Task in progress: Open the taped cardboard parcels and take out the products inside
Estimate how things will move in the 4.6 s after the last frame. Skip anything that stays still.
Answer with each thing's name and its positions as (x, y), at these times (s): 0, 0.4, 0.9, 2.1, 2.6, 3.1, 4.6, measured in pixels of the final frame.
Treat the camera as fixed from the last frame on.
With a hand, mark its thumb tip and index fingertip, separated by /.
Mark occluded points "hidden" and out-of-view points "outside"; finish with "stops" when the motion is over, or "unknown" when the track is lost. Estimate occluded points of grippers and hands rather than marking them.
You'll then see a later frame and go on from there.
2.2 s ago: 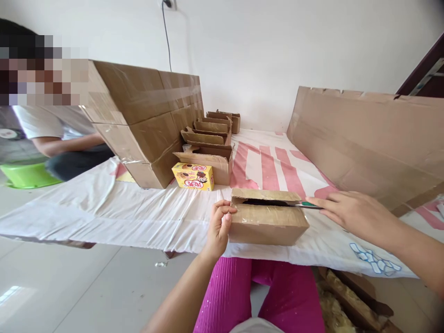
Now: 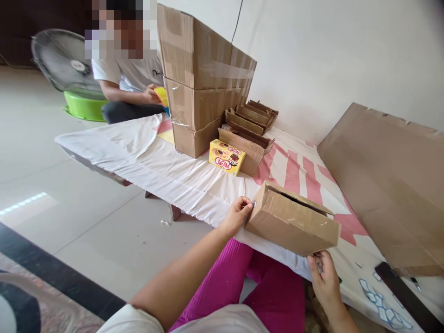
brown cardboard parcel: (293, 220) (293, 221) (292, 219) (292, 219) (292, 219) (292, 219) (295, 229)
small blue-edged label sticker: (253, 203) (254, 203) (261, 245) (365, 273) (364, 284) hidden hidden
left hand: (254, 203)/(250, 206) (255, 207)/(249, 199) (258, 242)/(258, 241) (255, 256)/(264, 256) (247, 232)/(248, 228) (255, 220)/(252, 200) (261, 216)/(257, 219)
right hand: (309, 257)/(310, 250) (312, 261)/(312, 249) (303, 276)/(301, 271) (369, 282)/(369, 276) (368, 286)/(368, 292) (339, 257)/(341, 248) (320, 265)/(339, 258)

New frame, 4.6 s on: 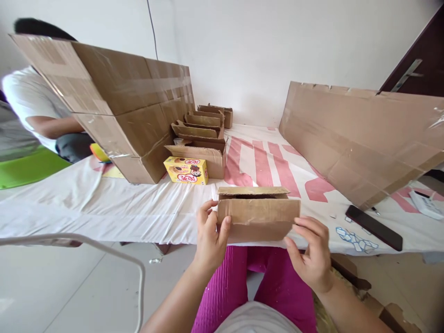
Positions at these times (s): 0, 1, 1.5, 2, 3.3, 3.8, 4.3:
brown cardboard parcel: (257, 216) (249, 215) (256, 215) (265, 233) (268, 248) stops
left hand: (226, 216)/(224, 221) (225, 219)/(221, 228) (224, 222)/(222, 229) (216, 242)/(229, 246) (232, 258)/(228, 254) (231, 259)/(229, 255) (230, 261)/(228, 256)
right hand: (288, 236)/(294, 224) (265, 206)/(262, 211) (300, 179)/(296, 182) (309, 190)/(301, 189) (321, 235)/(321, 233) unknown

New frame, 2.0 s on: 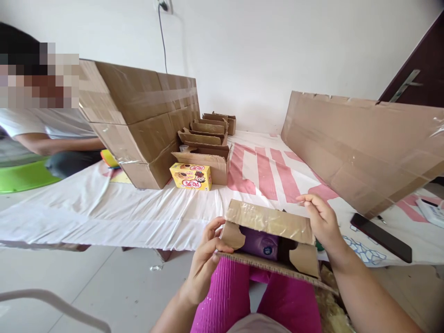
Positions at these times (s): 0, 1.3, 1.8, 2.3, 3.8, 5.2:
brown cardboard parcel: (269, 240) (272, 256) (272, 257) (272, 259) (265, 227) (262, 234)
left hand: (220, 248)/(233, 253) (236, 265)/(232, 261) (235, 267)/(233, 262) (234, 268)/(232, 263) (231, 248)/(246, 236) (234, 229)/(226, 217)
right hand: (312, 198)/(305, 197) (326, 243)/(326, 242) unknown

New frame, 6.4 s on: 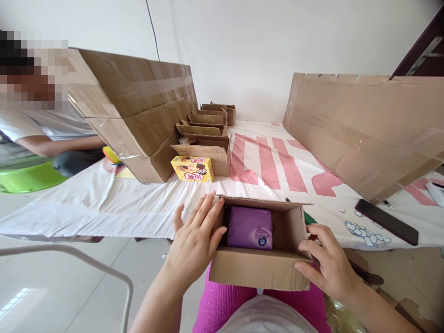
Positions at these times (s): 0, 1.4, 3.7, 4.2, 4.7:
brown cardboard parcel: (260, 240) (266, 253) (228, 202) (216, 179) (217, 181)
purple tissue pack: (250, 228) (248, 236) (287, 211) (286, 212) (289, 191)
left hand: (222, 227)/(225, 204) (218, 235)/(219, 213) unknown
right hand: (297, 262)/(300, 250) (259, 242)/(262, 222) (289, 225)/(299, 202) (292, 224)/(300, 204) (296, 205)/(306, 189)

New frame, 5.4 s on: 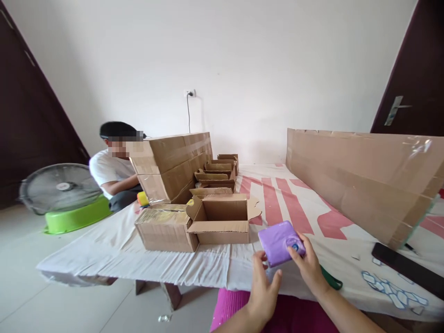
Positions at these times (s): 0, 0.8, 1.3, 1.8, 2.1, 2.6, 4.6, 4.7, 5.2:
brown cardboard parcel: (222, 220) (224, 215) (225, 209) (225, 208) (209, 206) (207, 201) (213, 192) stops
purple tissue pack: (281, 243) (253, 257) (254, 257) (239, 250) (231, 247) (230, 247) (203, 213) stops
cardboard parcel with yellowish tape: (165, 228) (165, 228) (165, 228) (165, 228) (165, 228) (165, 228) hidden (178, 239) (273, 257)
left hand: (277, 267)/(268, 252) (227, 230)/(202, 228) (228, 223)/(204, 218) (208, 227)/(194, 223) (200, 232)/(189, 227) (205, 215)/(196, 212) unknown
right hand: (290, 245)/(294, 231) (262, 241)/(260, 239) (262, 242)/(261, 239) unknown

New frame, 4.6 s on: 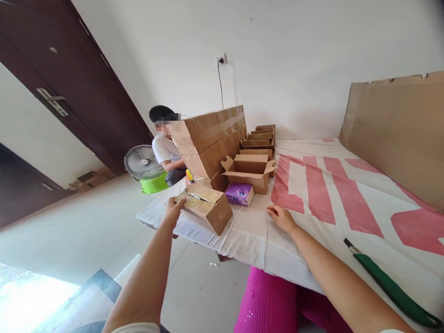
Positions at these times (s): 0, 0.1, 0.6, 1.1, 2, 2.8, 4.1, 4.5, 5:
green utility knife: (386, 283) (386, 283) (386, 283) (360, 268) (309, 238) outside hidden hidden hidden
cardboard parcel with yellowish tape: hidden (219, 213) (326, 260) (334, 264) (334, 266) (335, 263) (352, 267) (359, 266) (349, 264)
right hand: (267, 210)/(266, 210) (269, 210)/(266, 213) (371, 259)/(368, 249) (386, 274)/(381, 261) (323, 245)/(309, 233) outside/(441, 253) (382, 301)/(402, 274) (382, 301)/(405, 275) (379, 300)/(399, 275)

